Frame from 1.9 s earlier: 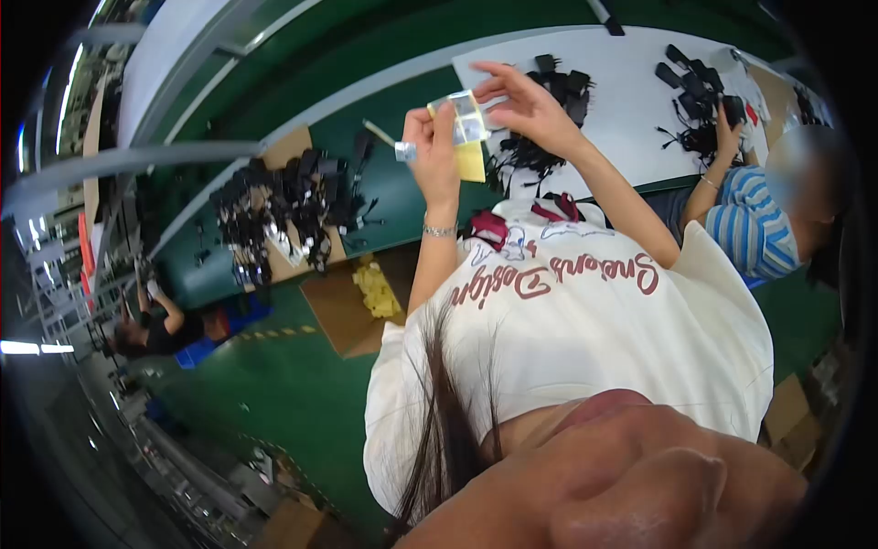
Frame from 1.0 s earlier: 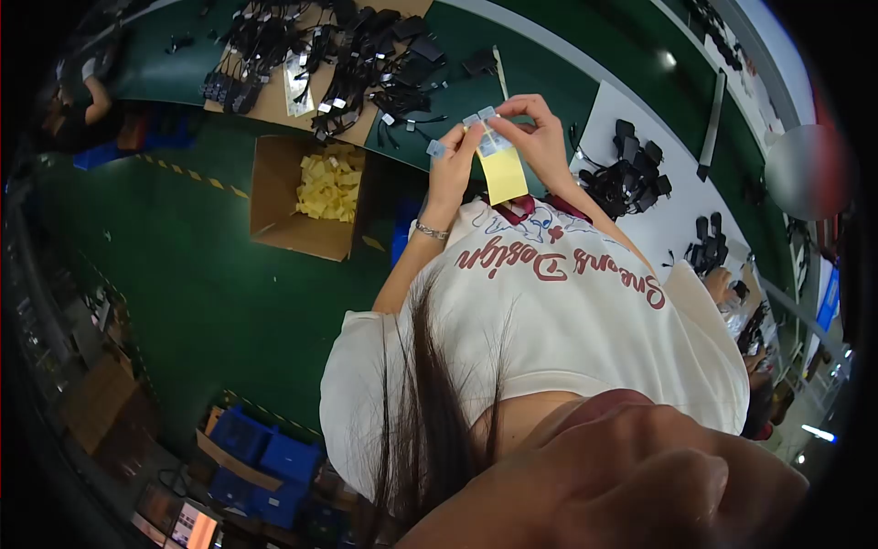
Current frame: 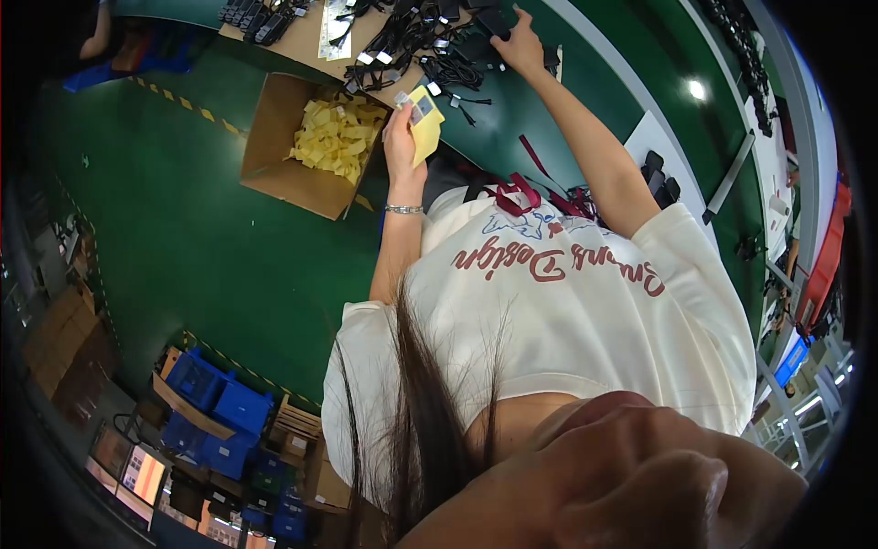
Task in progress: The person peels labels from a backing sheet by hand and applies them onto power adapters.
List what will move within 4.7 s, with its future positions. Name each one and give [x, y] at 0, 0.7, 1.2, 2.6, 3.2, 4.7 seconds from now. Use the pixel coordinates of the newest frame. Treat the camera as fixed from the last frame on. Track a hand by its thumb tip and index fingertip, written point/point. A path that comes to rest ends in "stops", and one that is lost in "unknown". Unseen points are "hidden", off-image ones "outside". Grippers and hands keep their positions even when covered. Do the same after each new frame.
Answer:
yellow label backing sheet: [424, 124] [560, 102] [617, 143] [618, 152] [624, 159] [579, 172]
black power adapter: [494, 22] [590, 77] [640, 125] [637, 129] [644, 131] [645, 207]
small silver label: hidden [611, 102] [641, 136] [643, 146] [666, 157] hidden
left hand: [399, 106]/[409, 101] [535, 61]/[574, 60] [618, 109]/[617, 124] [618, 115]/[616, 130] [624, 119]/[624, 137] [595, 144]/[600, 151]
right hand: [496, 39]/[517, 16] [608, 117]/[638, 95] [652, 130]/[639, 133] [652, 141]/[646, 143] [673, 171]/[670, 167] [637, 211]/[633, 212]

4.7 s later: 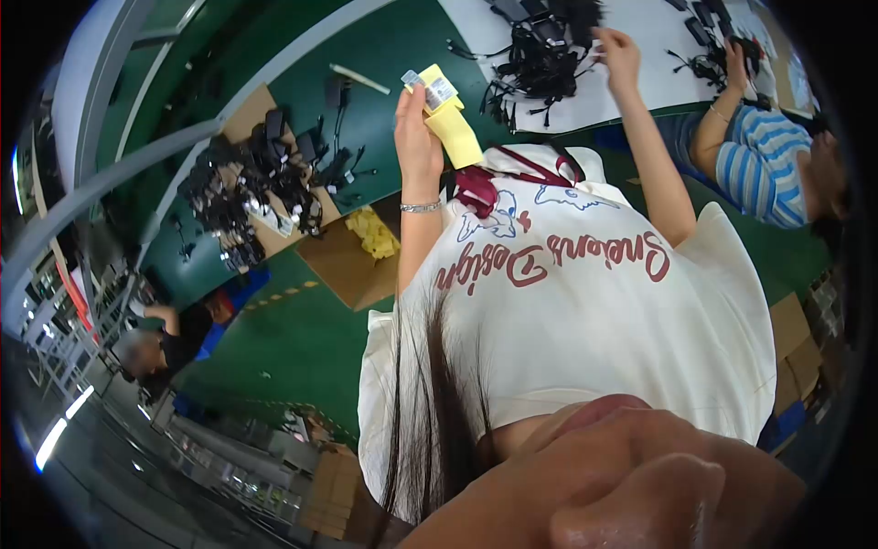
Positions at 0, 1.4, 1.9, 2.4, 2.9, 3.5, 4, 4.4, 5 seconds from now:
yellow label backing sheet: [449, 121] [365, 136] [395, 98] [371, 122] [366, 185] [337, 189] [339, 197] [338, 192] [347, 194]
black power adapter: [336, 91] [336, 91] [340, 82] [347, 95] [363, 129] [344, 124] [336, 132] [333, 130] [335, 125]
small silver label: [413, 81] [384, 33] [443, 54] [424, 65] [362, 83] [358, 129] [354, 139] [351, 137] [333, 147]
left hand: [417, 82]/[433, 74] [350, 90]/[369, 98] [389, 67]/[381, 68] [341, 102]/[351, 90] [313, 152]/[344, 142] [301, 148]/[307, 141] [299, 150]/[303, 138] [296, 148]/[299, 120] [299, 163]/[320, 161]
right hand: [592, 27]/[596, 29] [394, 42]/[391, 32] [445, 54]/[446, 55] [433, 61]/[430, 60] [360, 71]/[368, 72] [354, 119]/[360, 120] [347, 127]/[359, 128] [344, 127]/[360, 128] [368, 150]/[372, 143]

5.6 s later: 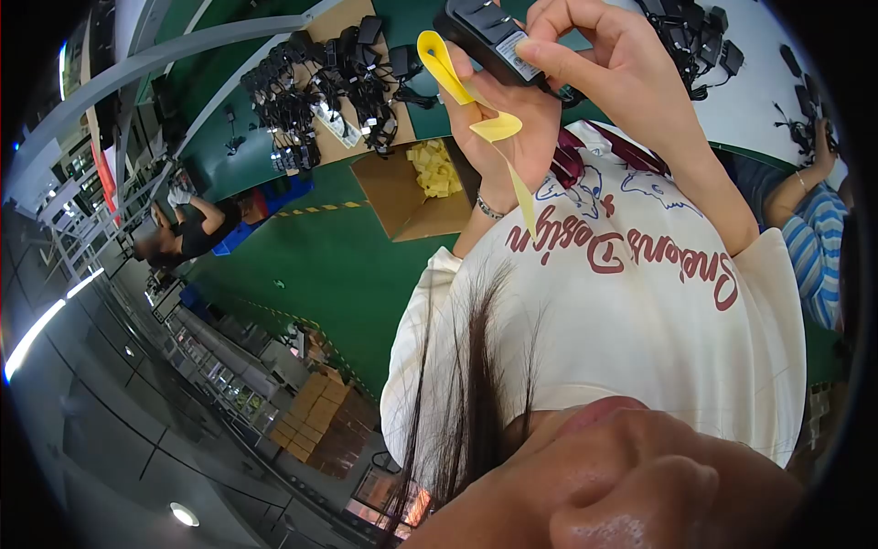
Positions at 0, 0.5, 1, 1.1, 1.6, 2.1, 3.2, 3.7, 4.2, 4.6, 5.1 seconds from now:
yellow label backing sheet: [483, 121] [491, 124] [472, 99] [479, 91] [576, 61] [627, 87] [523, 130] [493, 141] [440, 169] [452, 171] [386, 95]
black power adapter: [491, 41] [491, 43] [493, 46] [507, 41] [609, 20] [707, 39] hidden hidden hidden hidden hidden
black power adapter: [402, 60] [402, 60] [402, 60] [402, 60] [402, 60] [402, 60] [402, 60] [402, 60] [414, 53] [418, 28] [415, 16]
small silver label: [519, 55] [520, 55] [509, 64] [521, 57] [620, 33] hidden hidden hidden hidden hidden hidden
small silver label: hidden hidden hidden hidden hidden [630, 46] [478, 76] [448, 92] [417, 61] [400, 45] [404, 47]
small silver label: hidden hidden hidden hidden hidden [610, 45] [462, 93] [436, 111] hidden hidden hidden
left hand: [426, 70]/[466, 69] [424, 78]/[474, 22] [455, 39]/[471, 15] [459, 42]/[477, 21] [554, 11]/[589, 9] [615, 46]/[600, 18] [470, 95]/[466, 84] [446, 115]/[448, 129] [407, 158]/[422, 154] [394, 165]/[404, 155] [335, 71]/[344, 41]
right hand: [561, 73]/[561, 65] [507, 46]/[522, 44] [542, 19]/[544, 23] [557, 24]/[543, 33] [610, 51]/[619, 34] [691, 34]/[707, 31] [492, 76]/[489, 70] [457, 93]/[451, 81] [393, 76]/[398, 25] [394, 48]/outside [379, 32]/outside

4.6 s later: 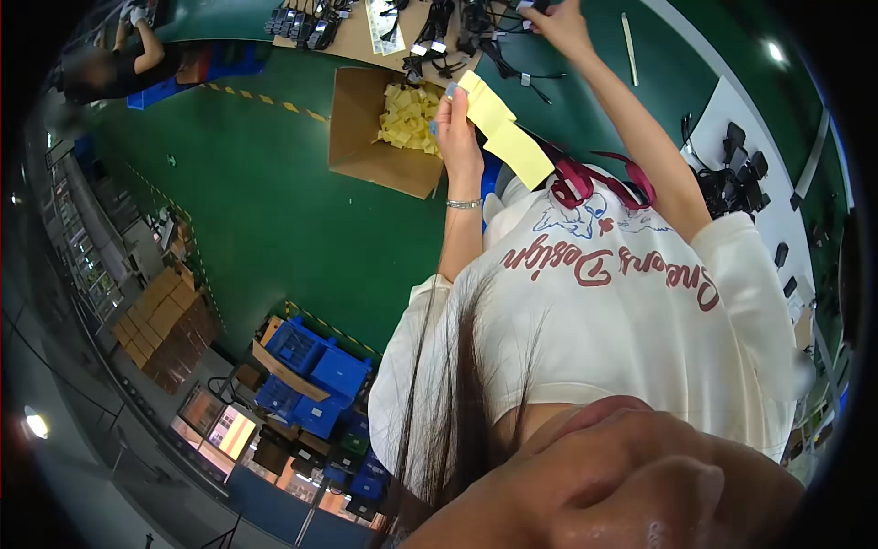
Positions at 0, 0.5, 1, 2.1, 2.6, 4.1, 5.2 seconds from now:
yellow label backing sheet: [502, 132] [554, 45] [509, 83] [547, 121] [568, 117] [580, 149] [606, 156]
black power adapter: [538, 5] [600, 16] [589, 31] [625, 74] [626, 82] [620, 76] [610, 75]
small silver label: [525, 7] [579, 26] [683, 89] [670, 104] [670, 121] [670, 120] [685, 127]
left hand: [453, 91]/[465, 89] outside [562, 14]/outside [615, 67]/[629, 91] [625, 78]/[638, 101] [626, 89]/[632, 106] [602, 74]/[631, 111]
right hand: [523, 6]/outside [627, 23]/outside [721, 135]/[719, 120] [680, 98]/[671, 100] [679, 113]/[674, 116] [678, 117]/[681, 121] [698, 117]/[700, 128]

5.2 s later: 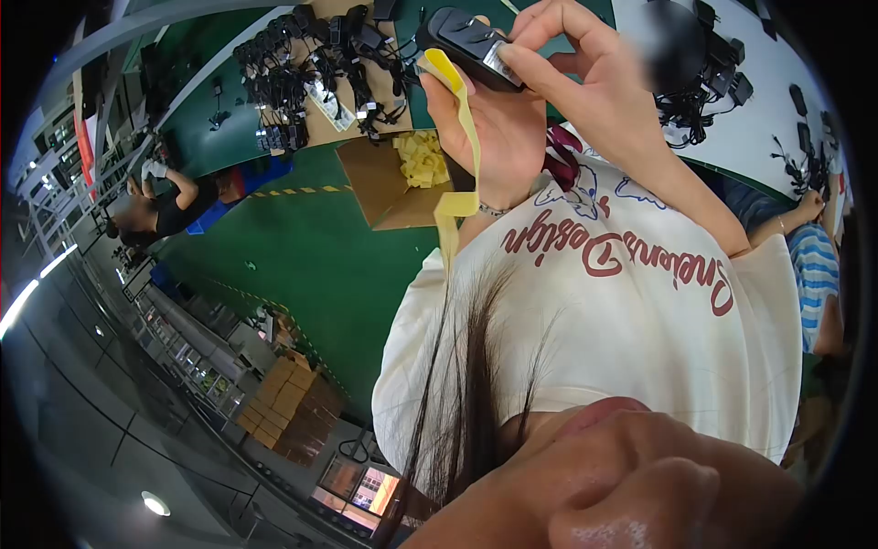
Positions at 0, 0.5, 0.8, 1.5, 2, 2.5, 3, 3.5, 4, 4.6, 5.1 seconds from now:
yellow label backing sheet: [469, 158] [435, 95] [588, 28] [607, 101] [534, 114] [435, 131] [487, 114] [497, 41] [492, 78] [690, 187] [701, 162]
black power adapter: [476, 48] [532, 40] [629, 60] hidden hidden hidden hidden hidden hidden hidden hidden
small silver label: [503, 62] [542, 56] hidden hidden hidden hidden hidden hidden hidden hidden hidden
small silver label: hidden hidden hidden [583, 36] [487, 66] hidden hidden hidden outside hidden hidden
left hand: [405, 84]/[463, 90] [478, 38]/[501, 40] [602, 28]/[614, 31] [599, 52]/[592, 55] [503, 75]/[512, 72] [395, 116]/[402, 102] [452, 81]/[462, 81] [448, 21]/[444, 6] outside outside outside
right hand: [510, 35]/[528, 43] [572, 70]/[570, 47] [609, 67]/[621, 46] [640, 40]/[649, 28] [498, 42]/[496, 37] outside unknown

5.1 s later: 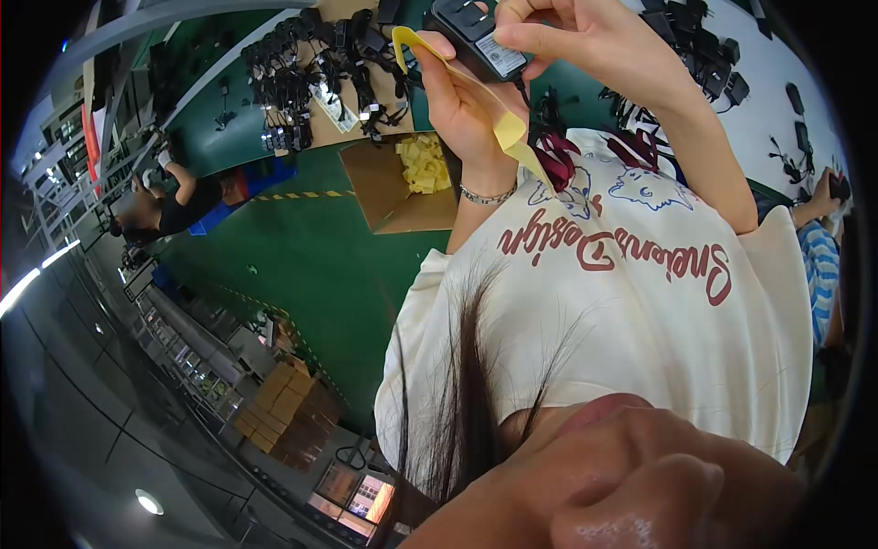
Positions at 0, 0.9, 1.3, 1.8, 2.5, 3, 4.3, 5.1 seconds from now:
yellow label backing sheet: [487, 110] [479, 96] [475, 98] [472, 101] [463, 101] [444, 122] [461, 93] [467, 95]
black power adapter: [479, 37] [465, 33] [460, 37] [459, 39] [445, 38] [421, 42] [452, 42] [451, 38]
small silver label: [501, 52] [486, 48] [481, 51] [478, 53] [462, 55] outside [465, 55] [461, 53]
left hand: [407, 53]/[444, 53] [399, 52]/[436, 49] [392, 59]/[424, 50] [389, 64]/[422, 58] [373, 62]/[411, 54] [343, 79]/[401, 64] [392, 54]/[418, 61] [393, 46]/[423, 51]
right hand: [494, 32]/[499, 42] [479, 27]/[491, 36] [472, 34]/[486, 39] [471, 38]/[487, 38] [459, 40]/[479, 31] outside [466, 44]/[471, 53] [462, 42]/[472, 47]

